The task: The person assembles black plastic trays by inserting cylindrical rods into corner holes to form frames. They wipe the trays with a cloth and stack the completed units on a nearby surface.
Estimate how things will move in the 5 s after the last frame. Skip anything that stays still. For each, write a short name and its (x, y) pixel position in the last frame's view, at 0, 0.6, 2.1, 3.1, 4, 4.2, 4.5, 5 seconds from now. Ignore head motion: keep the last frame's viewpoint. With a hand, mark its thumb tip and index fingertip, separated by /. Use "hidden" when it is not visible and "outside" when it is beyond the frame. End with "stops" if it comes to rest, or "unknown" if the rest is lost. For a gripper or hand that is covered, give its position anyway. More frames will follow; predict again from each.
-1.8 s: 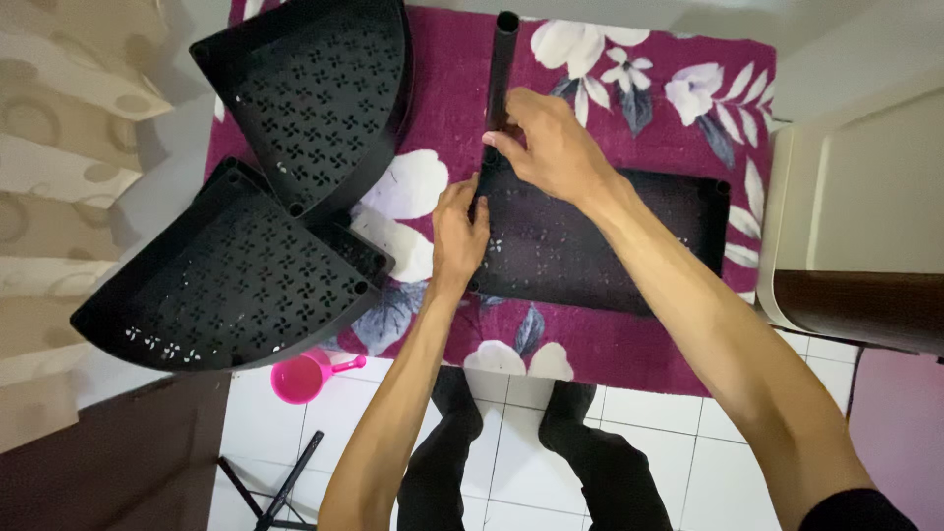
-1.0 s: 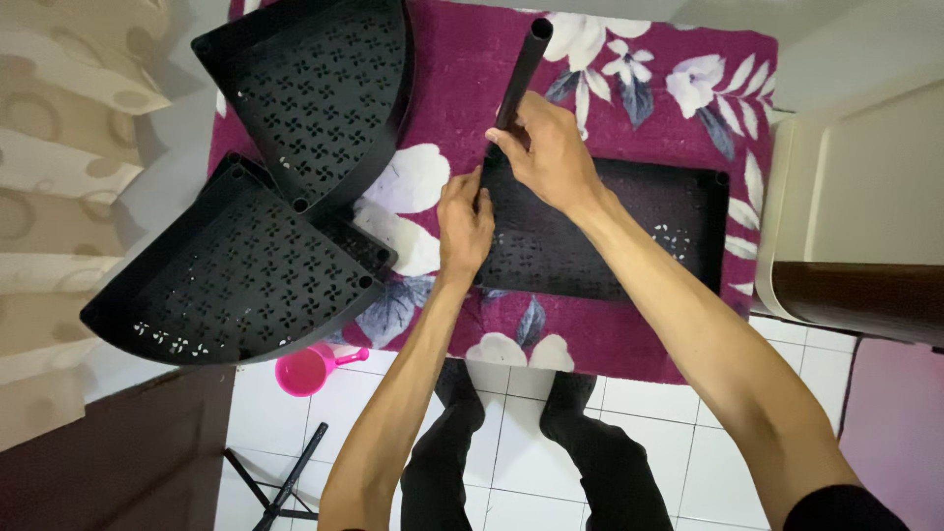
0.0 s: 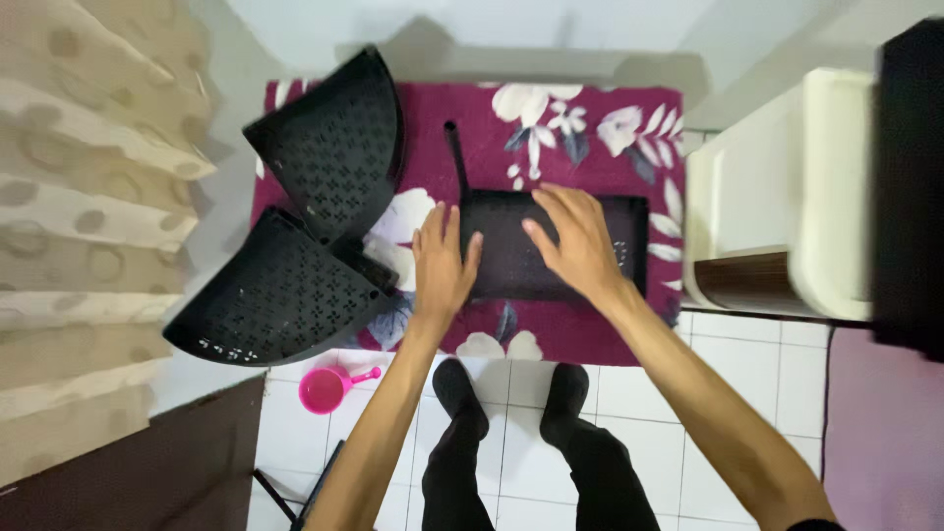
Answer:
left hand: (476, 240)/(452, 211) (612, 360)/(561, 262) outside outside unknown
right hand: (528, 226)/(538, 195) (705, 328)/(738, 250) outside outside outside outside unknown

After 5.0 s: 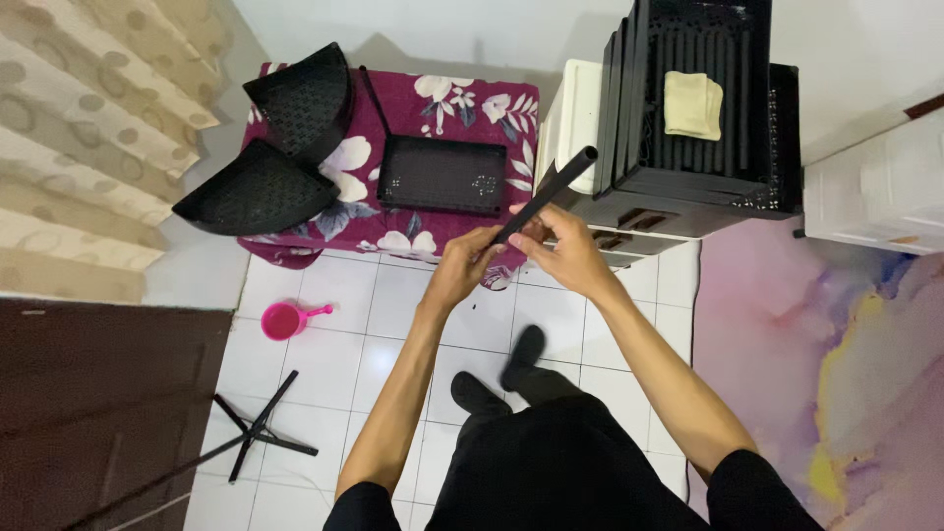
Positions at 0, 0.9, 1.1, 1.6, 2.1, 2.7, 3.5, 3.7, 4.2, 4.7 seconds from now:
black rectangular perforated tray: (441, 176) (441, 176) (441, 176) (453, 194) (450, 198) (449, 196) (451, 194) (451, 196) (443, 196) (443, 196)
black cylindrical rod: (543, 196) (549, 111) (541, 109) (525, 119) (528, 125) (528, 124) (525, 122) (525, 125) (509, 139) (509, 139)
left hand: (502, 249)/(502, 227) (485, 176)/(484, 170) (493, 161)/(495, 153) (507, 166)/(510, 151) (502, 160)/(504, 159) (501, 161)/(503, 158) (495, 160)/(497, 158) (496, 161)/(497, 159) (489, 175)/(481, 144) (498, 183)/(484, 129)
right hand: (512, 240)/(514, 211) (527, 139)/(531, 131) (521, 136)/(525, 126) (515, 145)/(519, 134) (513, 148)/(518, 138) (510, 148)/(520, 151) (507, 146)/(519, 144) (508, 146)/(520, 145) (504, 180)/(518, 154) (526, 175)/(545, 127)

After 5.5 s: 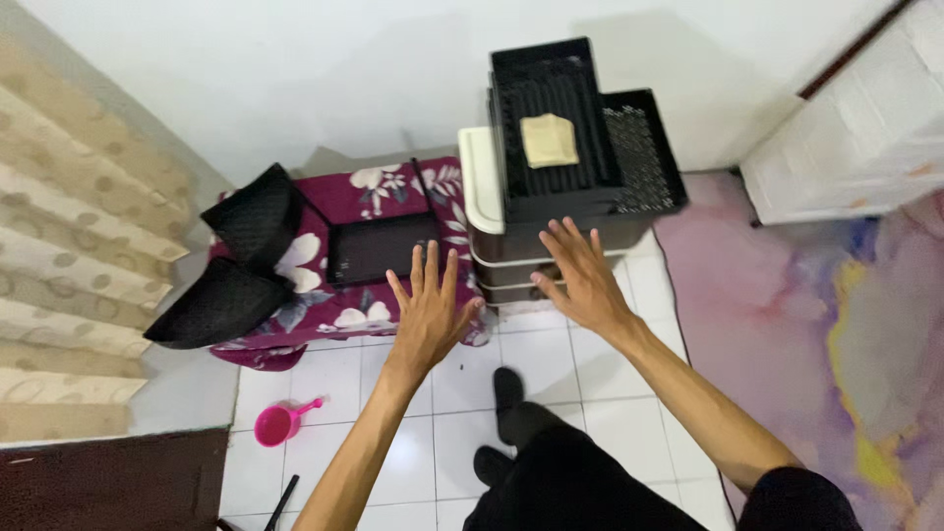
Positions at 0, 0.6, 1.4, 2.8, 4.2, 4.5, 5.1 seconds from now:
black cylindrical rod: hidden hidden (652, 145) (761, 174) (346, 282) (275, 275) (302, 246)
left hand: (480, 300)/(450, 253) (654, 283)/(640, 245) (677, 248)/(659, 224) (706, 232)/(698, 205) (379, 319)/(373, 304) (321, 300)/(320, 297) (331, 270)/(329, 264)
right hand: (535, 279)/(544, 234) (688, 225)/(684, 213) (640, 207)/(640, 187) (737, 201)/(737, 181) (363, 316)/(363, 301) (341, 297)/(337, 285) (371, 284)/(370, 273)

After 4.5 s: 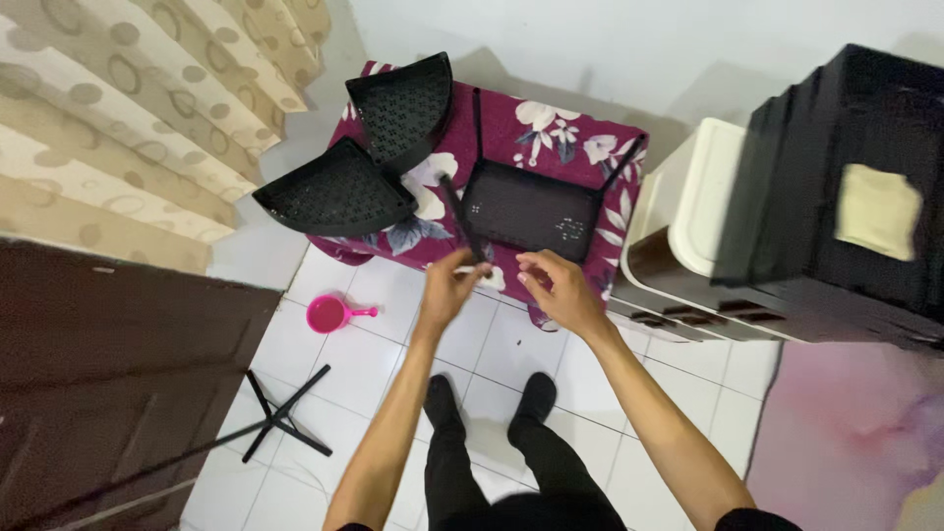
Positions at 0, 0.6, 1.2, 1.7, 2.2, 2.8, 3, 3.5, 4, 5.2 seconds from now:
black rectangular perforated tray: (531, 211) (549, 215) (552, 213) (552, 211) (551, 220) stops
black cylindrical rod: (463, 221) (462, 177) (476, 185) (473, 200) stops
left hand: (489, 266)/(486, 260) (475, 215)/(474, 208) (481, 223)/(477, 216) (483, 228)/(473, 217) (483, 267)/(465, 228) (572, 325)/(556, 249) (665, 369)/(649, 284) outside outside outside
right hand: (521, 277)/(519, 260) (506, 248)/(510, 235) (510, 244)/(513, 243) (510, 243)/(512, 244) (523, 252)/(539, 231) (650, 334)/(699, 301) (746, 385)/(806, 350) outside outside outside

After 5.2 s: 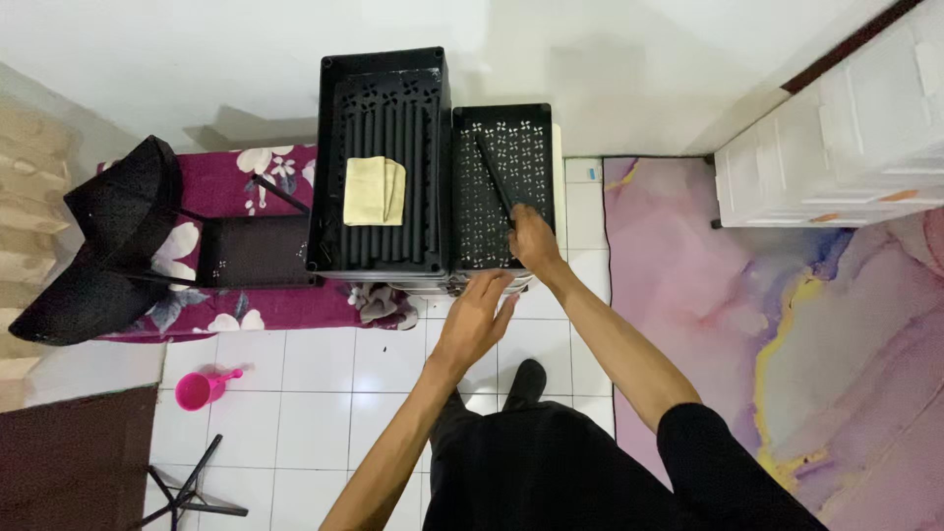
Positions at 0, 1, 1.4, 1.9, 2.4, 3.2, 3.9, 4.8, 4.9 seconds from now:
black rectangular perforated tray: (258, 251) (258, 251) (258, 251) (258, 251) (258, 251) (258, 251) (267, 245) (248, 246) (243, 239)
black cylindrical rod: (494, 180) (590, 237) (429, 298) (157, 385) (138, 330) (266, 251) (291, 251) (273, 216) (255, 216)
left hand: (515, 299)/(511, 277) (567, 280)/(559, 268) (432, 354)/(424, 331) (205, 437)/(195, 414) (174, 383)/(169, 365) (236, 303)/(236, 294) (305, 283)/(305, 272) (284, 277)/(281, 276) (272, 271)/(267, 272)
right hand: (513, 229)/(513, 214) (597, 243)/(598, 212) (435, 298)/(429, 273) (177, 436)/(172, 399) (132, 380)/(136, 341) (267, 262)/(275, 254) (291, 260)/(300, 256) (288, 265)/(300, 252) (283, 263)/(296, 247)

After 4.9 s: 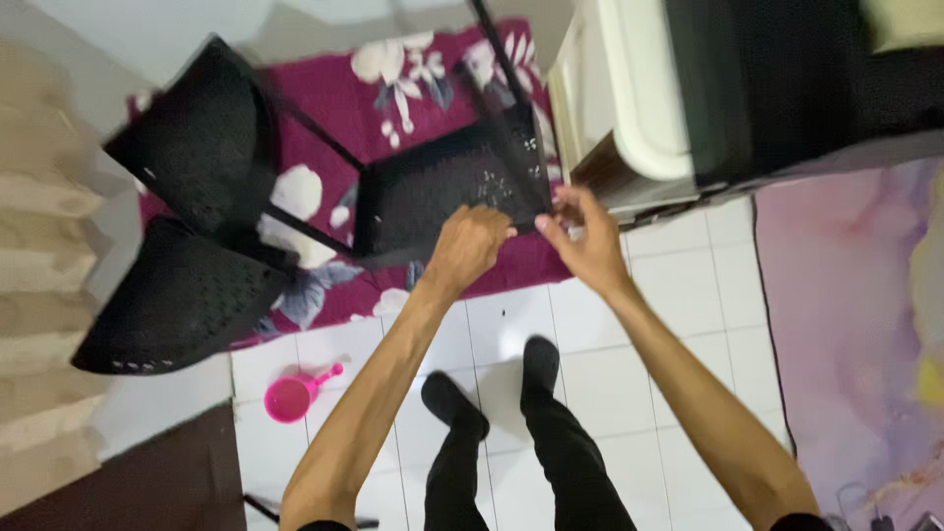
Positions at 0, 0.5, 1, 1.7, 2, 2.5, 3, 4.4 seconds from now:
black rectangular perforated tray: (447, 189) (561, 128) (554, 145) (533, 180) (536, 182) (548, 165) (553, 164) (525, 137)
black cylindrical rod: (497, 49) (497, 49) (497, 49) (497, 49) (497, 49) (497, 49) (395, 100) (411, 231)
black cylindrical rod: (501, 140) (424, 186) (422, 254) (388, 316) (388, 320) (428, 292) stops
left hand: (515, 234)/(501, 237) (571, 231)/(566, 224) (551, 282)/(551, 256) (502, 288)/(486, 275) (511, 293)/(500, 283) (432, 157)/(419, 126) (448, 81)/(430, 68) (475, 232)/(459, 206)
right hand: (539, 217)/(555, 188) (567, 222)/(618, 145) (547, 234)/(586, 211) (536, 281)/(581, 188) (538, 287)/(584, 188) (524, 153)/(597, 68) (539, 121)/(575, 1) (517, 245)/(548, 193)

